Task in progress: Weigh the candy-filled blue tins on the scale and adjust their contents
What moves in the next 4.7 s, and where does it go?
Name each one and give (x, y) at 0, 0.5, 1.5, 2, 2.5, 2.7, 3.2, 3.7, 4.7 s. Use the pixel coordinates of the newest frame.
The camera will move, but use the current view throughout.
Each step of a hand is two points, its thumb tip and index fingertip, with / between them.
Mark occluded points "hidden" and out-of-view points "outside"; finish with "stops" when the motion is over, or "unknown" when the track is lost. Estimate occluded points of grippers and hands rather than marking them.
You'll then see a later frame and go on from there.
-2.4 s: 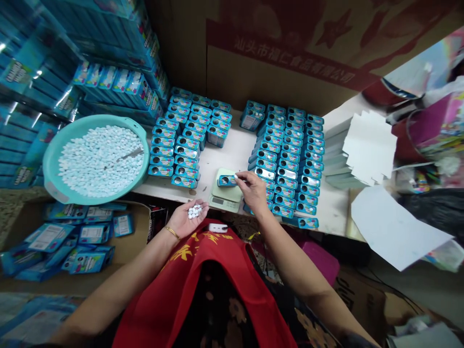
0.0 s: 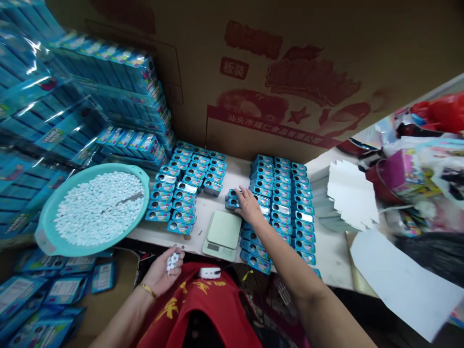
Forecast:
blue candy tin: (233, 202) (233, 204) (229, 233) (229, 233) (229, 233) (227, 234) (212, 241) (218, 243) (226, 234)
handful of white candies: (173, 262) (170, 272) (186, 272) (180, 285) (184, 282) (186, 276) (197, 245) (201, 244) (190, 262)
left hand: (180, 248)/(179, 251) (176, 258)/(176, 261) (189, 257)/(194, 258) (188, 264)/(197, 260) (192, 266)/(194, 266) (189, 260)/(192, 265) (199, 232)/(202, 234) (203, 232)/(206, 233) (193, 254)/(196, 248)
right hand: (237, 209)/(236, 191) (239, 205)/(235, 200) (203, 266)/(200, 256) (190, 287)/(186, 284) (190, 291)/(185, 291) (227, 247)/(224, 233) (222, 251)/(211, 237) (227, 250)/(218, 236) (229, 243)/(228, 229)

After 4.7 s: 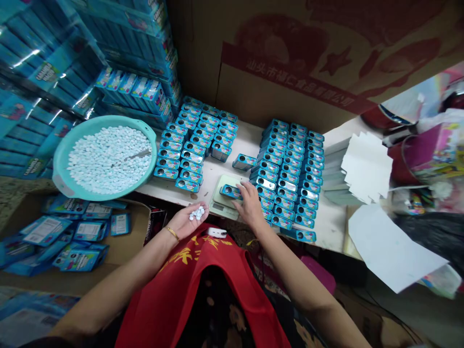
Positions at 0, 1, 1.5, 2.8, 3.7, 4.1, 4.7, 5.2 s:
blue candy tin: (232, 192) (232, 190) (232, 190) (211, 157) (216, 156) stops
blue candy tin: (245, 161) (245, 161) (245, 161) (245, 161) (226, 190) stops
handful of white candies: (196, 214) (198, 217) (191, 214) (162, 214) (189, 215) (182, 231) (186, 232) (191, 220)
left hand: (199, 207)/(202, 203) (201, 210)/(205, 207) (193, 207)/(197, 203) (163, 208)/(167, 203) (192, 207)/(197, 204) (187, 217)/(189, 218) (193, 218)/(195, 217) (195, 210)/(198, 210)
right hand: (233, 201)/(234, 188) (213, 216)/(209, 216) (239, 189)/(234, 189) (214, 164)/(213, 154) (221, 202)/(221, 190) (191, 228)/(189, 229) (194, 230)/(190, 229) (232, 198)/(229, 185)

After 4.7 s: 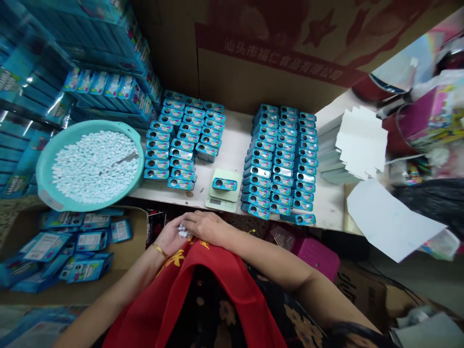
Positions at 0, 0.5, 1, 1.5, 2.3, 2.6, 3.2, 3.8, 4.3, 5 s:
blue candy tin: (225, 184) (221, 184) (212, 193) (214, 190) (210, 168) (200, 157) (203, 159) stops
blue candy tin: (255, 211) hidden hidden hidden hidden hidden (247, 206) (242, 200) (232, 183) (232, 183)
handful of white candies: (183, 231) (187, 219) (196, 199) (200, 197) (190, 199) (181, 208) (201, 197) (209, 193) (197, 219) (195, 224)
left hand: (189, 216)/(191, 215) (190, 208)/(193, 208) (198, 188)/(201, 189) (202, 186)/(204, 189) (192, 188)/(195, 190) (183, 196)/(186, 198) (206, 187)/(206, 189) (214, 187)/(213, 185) (199, 208)/(202, 207) (200, 211)/(204, 211)
right hand: (190, 228)/(187, 228) (226, 191)/(222, 179) (219, 200)/(213, 185) (221, 200)/(214, 186) (213, 174)/(213, 161) (202, 161)/(202, 150) (248, 212)/(248, 206) (249, 206)/(248, 209) (209, 215)/(205, 210) (201, 225)/(197, 224)

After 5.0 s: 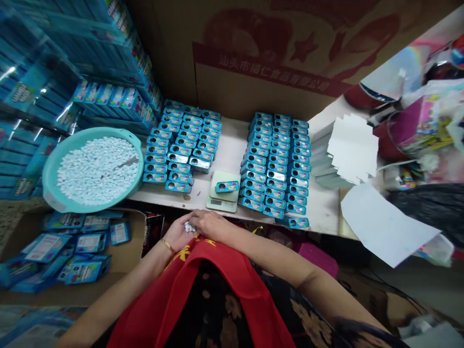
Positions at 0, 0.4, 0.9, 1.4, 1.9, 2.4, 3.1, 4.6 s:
blue candy tin: (227, 187) (227, 187) (227, 187) (227, 187) (225, 187) (212, 198) (226, 190) (201, 173)
handful of white candies: (190, 226) (204, 202) (192, 215) (189, 220) (189, 215) (196, 204) (186, 216) (172, 221)
left hand: (195, 214)/(198, 213) (206, 194)/(211, 192) (193, 206)/(198, 203) (190, 212)/(195, 207) (189, 207)/(194, 203) (198, 192)/(202, 191) (187, 207)/(190, 204) (171, 213)/(175, 207)
right hand: (196, 227)/(192, 226) (222, 191)/(215, 189) (236, 191)/(229, 188) (240, 194)/(235, 189) (231, 192)/(225, 179) (218, 203)/(210, 191) (234, 194)/(234, 179) (217, 185)/(214, 177)

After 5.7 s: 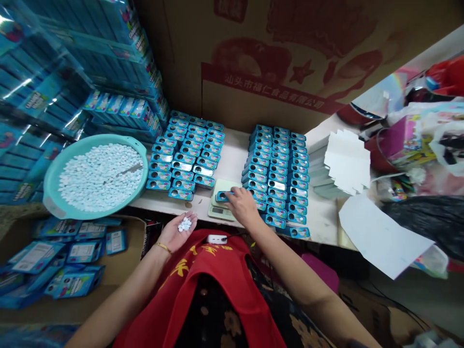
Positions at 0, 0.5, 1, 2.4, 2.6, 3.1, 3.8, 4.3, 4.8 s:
handful of white candies: (185, 224) (174, 216) hidden hidden (209, 202) (195, 210) (190, 241) (193, 239) (194, 234)
left hand: (186, 216)/(189, 211) (171, 206)/(176, 201) (131, 174)/(140, 171) unknown
right hand: (228, 201)/(228, 195) (243, 202)/(246, 190) (236, 202)/(236, 189) (209, 216)/(202, 211) (220, 207)/(210, 200) (233, 197)/(234, 188) (198, 240)/(194, 236) (201, 237)/(198, 235) (230, 194)/(224, 190)

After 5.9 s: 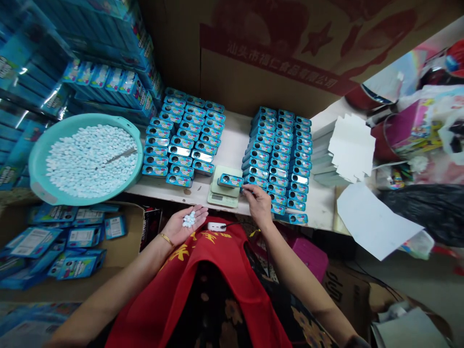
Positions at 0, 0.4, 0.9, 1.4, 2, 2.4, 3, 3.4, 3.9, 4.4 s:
blue candy tin: (231, 180) (231, 180) (231, 180) (220, 181) (199, 176) stops
blue candy tin: (255, 191) (255, 191) (255, 191) (255, 191) (255, 191) (250, 189) (230, 182) stops
handful of white candies: (189, 219) (192, 218) (192, 218) (175, 222) (177, 215) (186, 196) (188, 216) (189, 224) (195, 220) (201, 201)
left hand: (194, 210)/(200, 206) (196, 208)/(203, 204) (194, 206)/(199, 207) (178, 211)/(181, 212) (182, 206)/(185, 205) (191, 189)/(194, 186) (191, 205)/(196, 203) (193, 210)/(197, 211) (200, 209)/(203, 208) (205, 192)/(212, 190)
right hand: (247, 191)/(242, 187) (233, 185)/(227, 183) (224, 197)/(224, 185) (219, 187)/(219, 175) (217, 186)/(217, 177) (252, 195)/(252, 194) (222, 193)/(219, 193) (197, 223)/(191, 219) (202, 218)/(199, 216) (228, 181)/(224, 179)

